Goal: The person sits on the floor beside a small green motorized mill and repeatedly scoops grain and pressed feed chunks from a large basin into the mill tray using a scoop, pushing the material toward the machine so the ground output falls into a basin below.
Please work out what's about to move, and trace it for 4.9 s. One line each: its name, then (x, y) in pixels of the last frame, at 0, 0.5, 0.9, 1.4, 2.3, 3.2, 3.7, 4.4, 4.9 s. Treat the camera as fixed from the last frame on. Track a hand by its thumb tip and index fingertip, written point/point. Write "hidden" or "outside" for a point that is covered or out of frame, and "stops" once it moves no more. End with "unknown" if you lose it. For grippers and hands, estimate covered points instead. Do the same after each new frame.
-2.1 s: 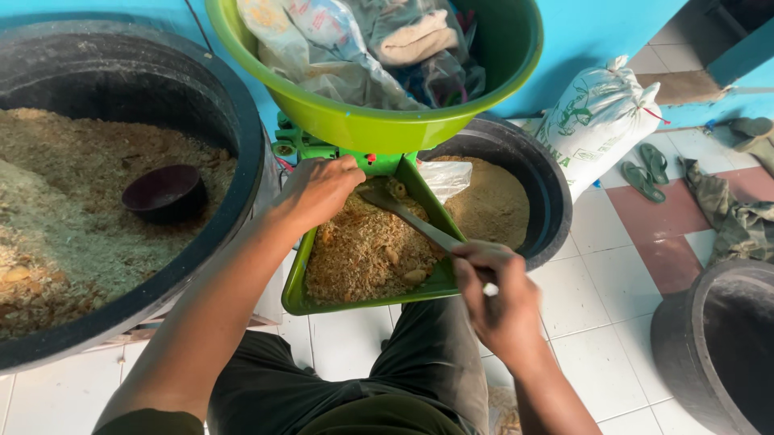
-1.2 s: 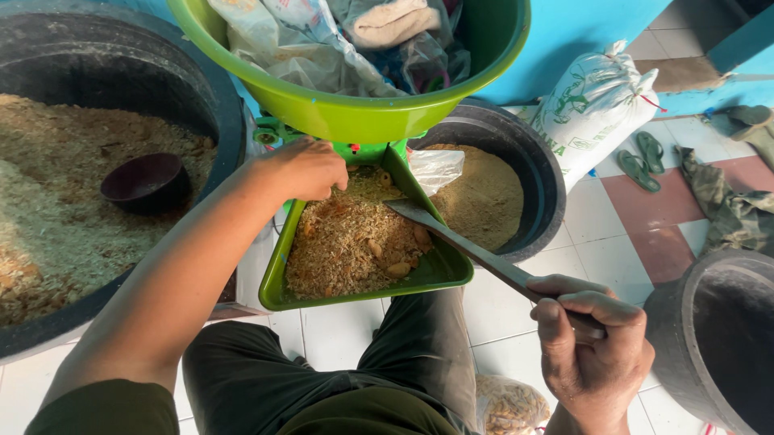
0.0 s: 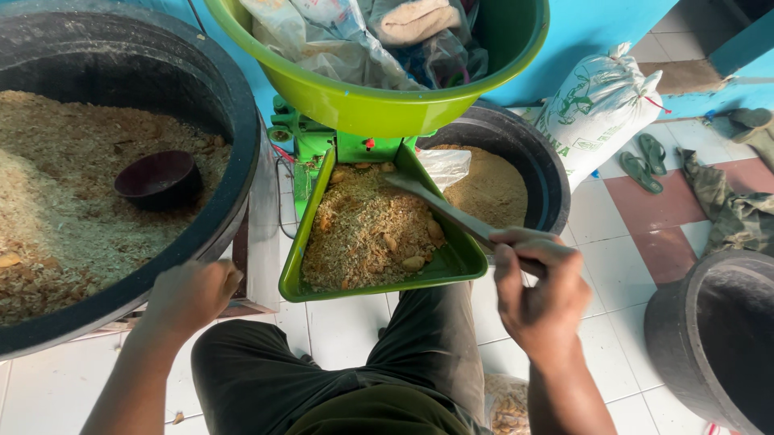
wooden spatula: (457, 217) (447, 212) (426, 214) (399, 210) (441, 220) (422, 208) (414, 221) stops
left hand: (233, 275)/(234, 267) (324, 195)/(330, 190) (326, 182)/(323, 186) (321, 182)/(320, 186) (318, 181)/(312, 189) (317, 183)/(340, 185) (323, 206)/(335, 188) (330, 228)/(337, 203) (321, 244)/(327, 215)
right hand: (494, 239)/(518, 240) (487, 236)/(511, 239) (465, 247)/(488, 247) (423, 252)/(438, 247) (470, 254)/(491, 254) (456, 252)/(473, 246) (442, 258)/(460, 252) (447, 275)/(467, 263) (445, 271)/(465, 263)

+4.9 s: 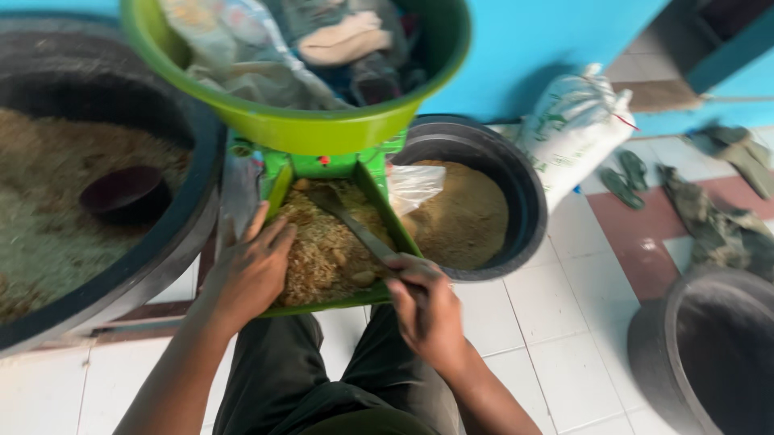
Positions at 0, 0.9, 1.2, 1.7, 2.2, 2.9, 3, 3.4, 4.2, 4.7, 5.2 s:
wooden spatula: (365, 236) (380, 200) (372, 180) (364, 178) (355, 193) (357, 225) (352, 235) (399, 251) (353, 230) (333, 242) (358, 239)
left hand: (281, 260)/(288, 230) (296, 218)/(296, 217) (297, 216)/(292, 221) (297, 216)/(294, 222) (298, 214)/(295, 216) (295, 221)/(303, 209) (296, 226)/(307, 208) (310, 260)/(311, 235) (300, 241)/(295, 239) (298, 238)/(300, 225) (295, 239)/(300, 223)
right hand: (394, 287)/(413, 278) (433, 206)/(452, 208) (406, 160)/(429, 157) (415, 169)/(436, 168) (413, 196)/(432, 192) (388, 277)/(399, 267) (381, 279)/(390, 269) (428, 295)/(446, 287) (401, 268)/(417, 259) (365, 285)/(382, 278) (394, 277)/(409, 271)

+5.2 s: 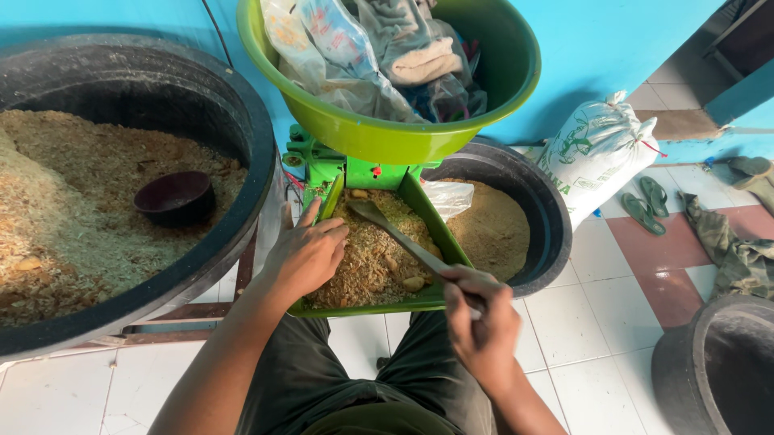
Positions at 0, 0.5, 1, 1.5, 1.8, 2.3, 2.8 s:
wooden spatula: (411, 247) (432, 247) (423, 245) (407, 247) stops
left hand: (337, 247)/(343, 231) (342, 246)/(345, 230) (343, 246)/(346, 228) (357, 262)/(363, 239) stops
right hand: (445, 285)/(461, 280) (484, 295)/(495, 287) (472, 299)/(481, 287) (412, 311)/(426, 292) (417, 303)/(429, 285) stops

